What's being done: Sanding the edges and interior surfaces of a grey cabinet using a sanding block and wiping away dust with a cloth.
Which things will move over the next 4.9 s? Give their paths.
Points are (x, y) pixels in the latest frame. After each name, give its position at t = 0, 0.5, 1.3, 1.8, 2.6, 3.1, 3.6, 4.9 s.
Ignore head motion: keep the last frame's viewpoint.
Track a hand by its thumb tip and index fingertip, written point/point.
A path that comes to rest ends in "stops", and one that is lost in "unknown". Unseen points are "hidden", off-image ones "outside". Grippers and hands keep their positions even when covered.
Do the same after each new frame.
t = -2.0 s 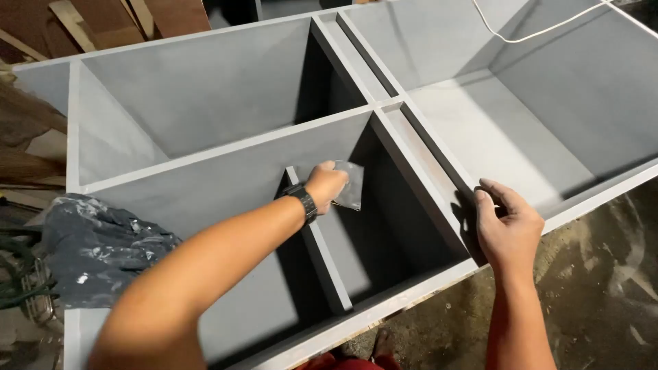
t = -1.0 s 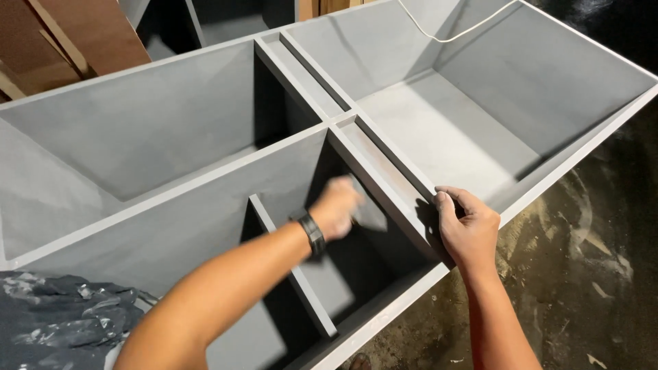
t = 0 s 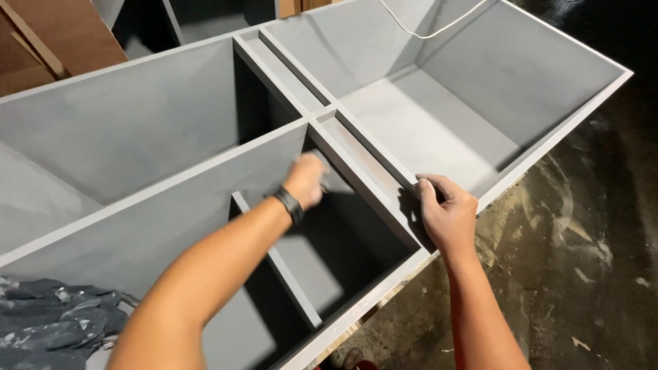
folded grey sandpaper: (328, 174) (343, 194) (387, 254) (345, 205) (329, 182) (312, 164) (321, 180) (362, 226)
left hand: (364, 219)/(367, 207) (346, 188)/(346, 176) (397, 249)/(387, 235) (358, 201)/(350, 189) (339, 175)/(334, 168) (330, 159)/(317, 136) (326, 180)/(316, 159) (362, 223)/(368, 203)

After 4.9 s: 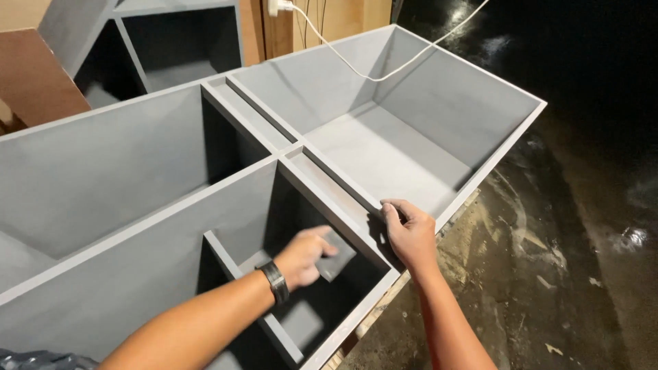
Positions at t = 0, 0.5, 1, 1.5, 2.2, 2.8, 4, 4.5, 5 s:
folded grey sandpaper: (335, 255) (353, 277) (337, 254) (344, 258) (359, 273) (339, 253) (352, 267) (355, 266) (324, 236)
left hand: (335, 251)/(340, 232) (358, 277)/(367, 254) (341, 247)/(340, 233) (352, 248)/(345, 239) (357, 271)/(364, 257) (349, 257)/(351, 237) (363, 267)/(356, 258) (367, 275)/(364, 255) (334, 245)/(334, 224)

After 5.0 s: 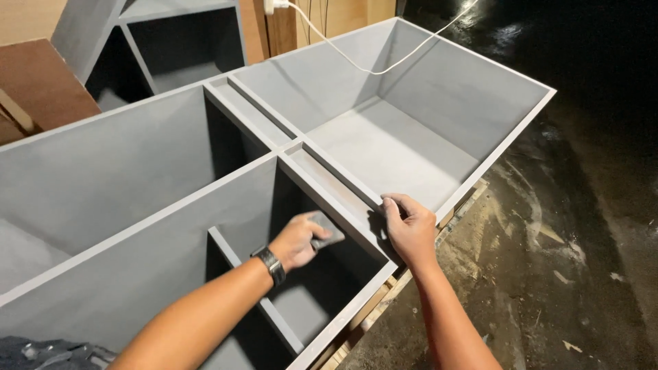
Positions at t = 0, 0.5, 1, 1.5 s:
folded grey sandpaper: (325, 230) (295, 200) (283, 190) (229, 139)
left hand: (335, 239)/(335, 218) (306, 204)/(301, 184) (291, 195)/(282, 174) (237, 158)/(226, 134)

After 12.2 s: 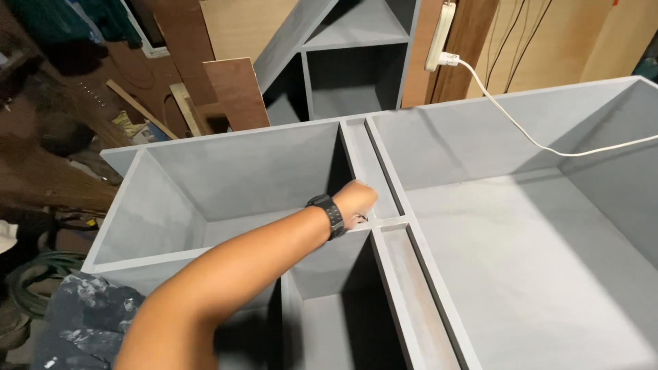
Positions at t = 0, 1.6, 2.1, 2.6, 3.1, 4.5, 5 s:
folded grey sandpaper: (363, 217) (367, 200) (388, 160) (482, 245) (491, 268) (508, 244) (479, 224)
left hand: (372, 222)/(379, 205) (375, 215)/(370, 197) (367, 169)/(384, 147) (455, 230)/(483, 224) (397, 224)/(386, 221) (375, 209)/(381, 217) (372, 220)/(384, 218)

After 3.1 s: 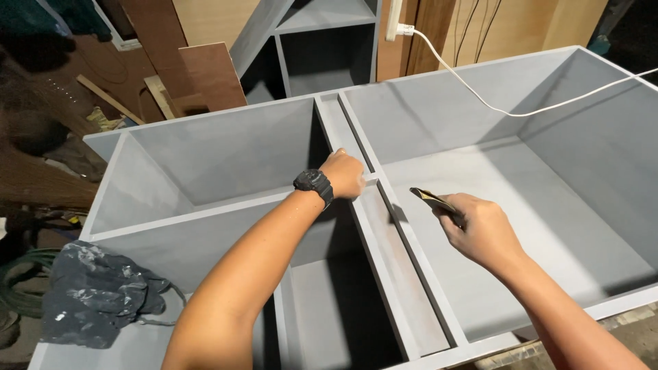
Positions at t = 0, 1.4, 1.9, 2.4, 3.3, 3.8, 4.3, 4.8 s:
folded grey sandpaper: (437, 205) (447, 180) (428, 171) (350, 159) (343, 151) stops
left hand: (363, 182)/(354, 182) (342, 170)/(349, 178) (339, 178)/(350, 177) (296, 166)/(293, 178) (289, 170)/(286, 185) (290, 170)/(288, 182) stops
right hand: (445, 217)/(439, 211) (440, 180)/(431, 194) (422, 168)/(419, 180) (360, 165)/(357, 157) (348, 160)/(348, 143) (347, 164)/(343, 145) stops

